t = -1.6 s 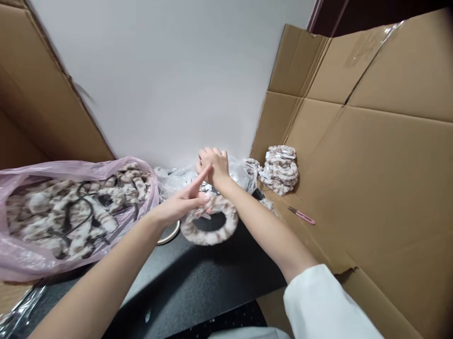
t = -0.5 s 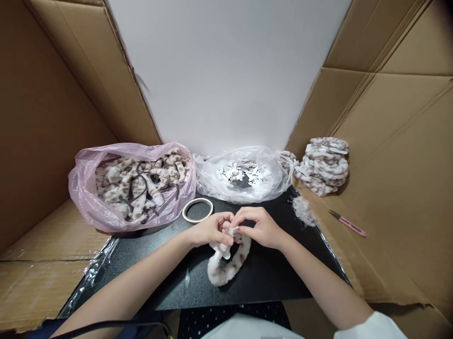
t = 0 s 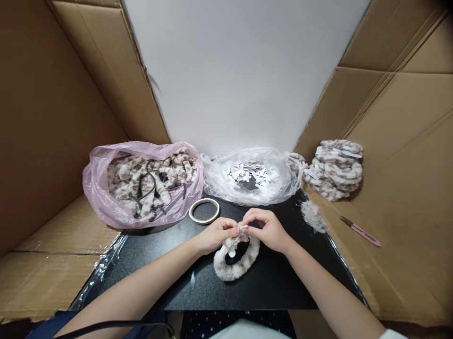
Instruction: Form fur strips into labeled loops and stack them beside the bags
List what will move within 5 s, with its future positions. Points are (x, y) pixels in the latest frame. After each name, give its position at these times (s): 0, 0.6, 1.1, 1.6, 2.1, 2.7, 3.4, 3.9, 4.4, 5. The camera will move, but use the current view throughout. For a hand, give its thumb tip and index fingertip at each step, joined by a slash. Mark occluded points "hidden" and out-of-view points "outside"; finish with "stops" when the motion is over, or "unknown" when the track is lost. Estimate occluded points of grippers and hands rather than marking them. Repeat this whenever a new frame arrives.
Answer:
white and brown fur loop: (236, 255) (232, 286) (235, 235) (233, 213) (235, 213) (231, 211) (221, 205) (221, 208) (223, 209) (200, 206)
roll of white tape: (204, 211) (203, 211) (241, 220) (238, 217) (237, 218) (233, 226) (223, 214) (221, 220) (219, 216) (201, 212)
strip of white tape: hidden hidden hidden hidden hidden (256, 231) (254, 232) (244, 219) (233, 223) (265, 229)
left hand: (241, 230)/(239, 237) (239, 269)/(235, 269) (227, 223)/(239, 225) (236, 232)/(237, 234) (237, 233)/(238, 232) (231, 230)/(226, 237) (229, 219)/(217, 226) (224, 227)/(217, 232) (229, 218)/(213, 228) (215, 221)/(207, 226)
right hand: (242, 229)/(241, 227) (217, 218)/(212, 216) (257, 213)/(245, 219) (244, 223)/(249, 214) (246, 220)/(252, 224) (265, 231)/(272, 238) (274, 240)/(283, 248) (247, 230)/(256, 224) (240, 225)/(240, 228) (267, 222)/(270, 231)

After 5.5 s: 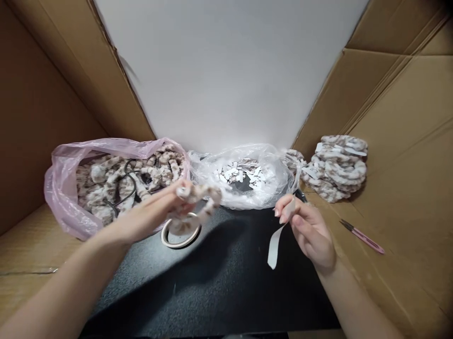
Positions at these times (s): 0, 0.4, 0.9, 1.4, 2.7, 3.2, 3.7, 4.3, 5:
white and brown fur loop: (205, 227) (227, 246) (230, 250) (230, 255) (228, 250) (232, 237) (256, 230) (249, 222) (244, 224)
strip of white tape: (276, 235) (267, 260) (261, 253) (255, 242) (252, 256) (248, 262) (237, 254) (242, 204) (240, 197)
right hand: (291, 217)/(281, 228) (254, 230)/(255, 248) (250, 236)/(251, 235) (236, 244)/(241, 227) (235, 236)/(245, 257) (233, 241)/(242, 257) (243, 209)/(238, 220) (237, 216)/(240, 199) (238, 204)/(254, 193)

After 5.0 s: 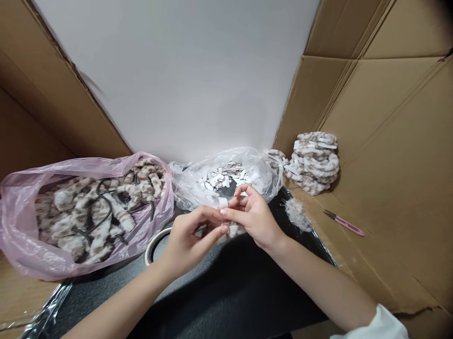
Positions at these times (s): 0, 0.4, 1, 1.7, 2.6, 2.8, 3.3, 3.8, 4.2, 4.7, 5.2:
white and brown fur loop: (229, 232) (228, 237) (233, 232) (228, 233) (218, 222) (212, 227) (205, 232) (196, 239) (211, 214) (233, 223) (227, 223)
strip of white tape: (223, 204) (224, 205) (227, 207) (226, 205) (221, 210) (218, 214) (209, 224) (207, 232) (215, 219) (222, 214) (221, 201)
left hand: (225, 228)/(221, 223) (225, 227)/(221, 230) (224, 228)/(229, 227) (222, 217)/(227, 220) (214, 215)/(211, 226) (212, 216)/(210, 223) (210, 210)/(210, 205) (211, 224)/(214, 220) (212, 221)/(212, 221) (226, 234)/(231, 235) (223, 220)/(224, 223)
right hand: (220, 213)/(237, 198) (218, 214)/(236, 201) (221, 214)/(239, 202) (222, 211)/(237, 198) (223, 220)/(235, 205) (223, 228)/(230, 217) (224, 225)/(221, 228) (225, 227)/(220, 236) (228, 222)/(221, 213) (220, 224)/(220, 209) (222, 211)/(225, 196)

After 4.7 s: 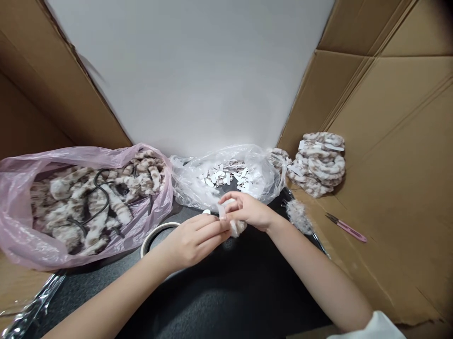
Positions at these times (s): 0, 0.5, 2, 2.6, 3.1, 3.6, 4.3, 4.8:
white and brown fur loop: (234, 222) (227, 222) (212, 236) (225, 218) (236, 225) (234, 220) (238, 224) (232, 234)
strip of white tape: (222, 213) (222, 199) (230, 227) (223, 234) (226, 216) (227, 206) (231, 210) (233, 221)
left hand: (225, 234)/(231, 235) (223, 219)/(224, 222) (222, 220)/(224, 211) (223, 228)/(223, 225) (222, 235)/(234, 235) (224, 224)/(229, 225) (230, 232)/(233, 233) (232, 225)/(231, 228)
right hand: (220, 223)/(220, 206) (223, 209)/(227, 194) (237, 214)/(229, 208) (228, 203)/(223, 200) (219, 218)/(218, 212) (221, 211)/(231, 191) (226, 216)/(231, 196) (230, 212)/(232, 195)

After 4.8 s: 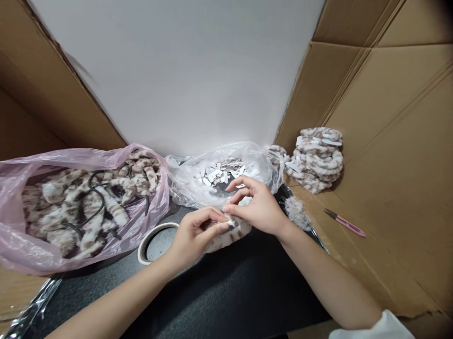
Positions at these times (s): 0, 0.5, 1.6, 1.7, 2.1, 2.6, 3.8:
white and brown fur loop: (228, 234) (220, 237) (215, 249) (213, 248) (213, 229) (232, 217) (218, 228)
strip of white tape: (229, 220) (223, 221) (223, 224) (222, 223) (216, 218) (223, 212) (218, 208)
left hand: (228, 224)/(228, 227) (225, 222)/(220, 217) (220, 218)/(221, 232) (221, 220)/(220, 233) (221, 217)/(224, 224) (217, 222)/(229, 216) (213, 207)/(210, 203)
right hand: (225, 211)/(228, 194) (224, 223)/(226, 218) (233, 219)/(230, 225) (232, 219)/(230, 224) (230, 217)/(231, 199) (218, 206)/(220, 203) (221, 213)/(227, 198)

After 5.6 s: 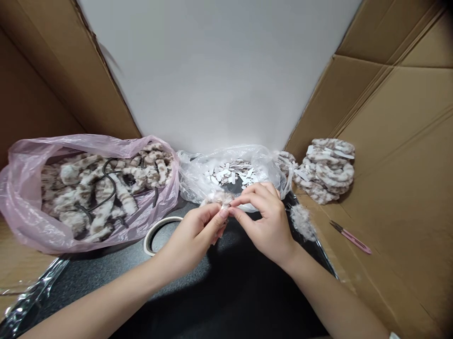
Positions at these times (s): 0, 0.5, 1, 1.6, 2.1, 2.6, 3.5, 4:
white and brown fur loop: (219, 206) (213, 206) (222, 209) (217, 230) (224, 255) (230, 264) stops
strip of white tape: (225, 209) (224, 211) (225, 207) (228, 215) (236, 229) (242, 240) stops
pink thread snips: (351, 237) (351, 237) (351, 237) (351, 237) (347, 230) (350, 233) (265, 243) (265, 246)
left hand: (232, 209)/(221, 232) (232, 212)/(218, 232) (231, 206)/(221, 229) (236, 215)/(224, 206) (247, 236)/(245, 223) (255, 253)/(250, 231) stops
right hand: (231, 205)/(232, 210) (230, 207)/(232, 214) (232, 208)/(235, 209) (233, 210)/(236, 217) (332, 225)/(333, 219) (349, 230)/(349, 234) (268, 244)/(261, 252) (267, 246)/(261, 250)

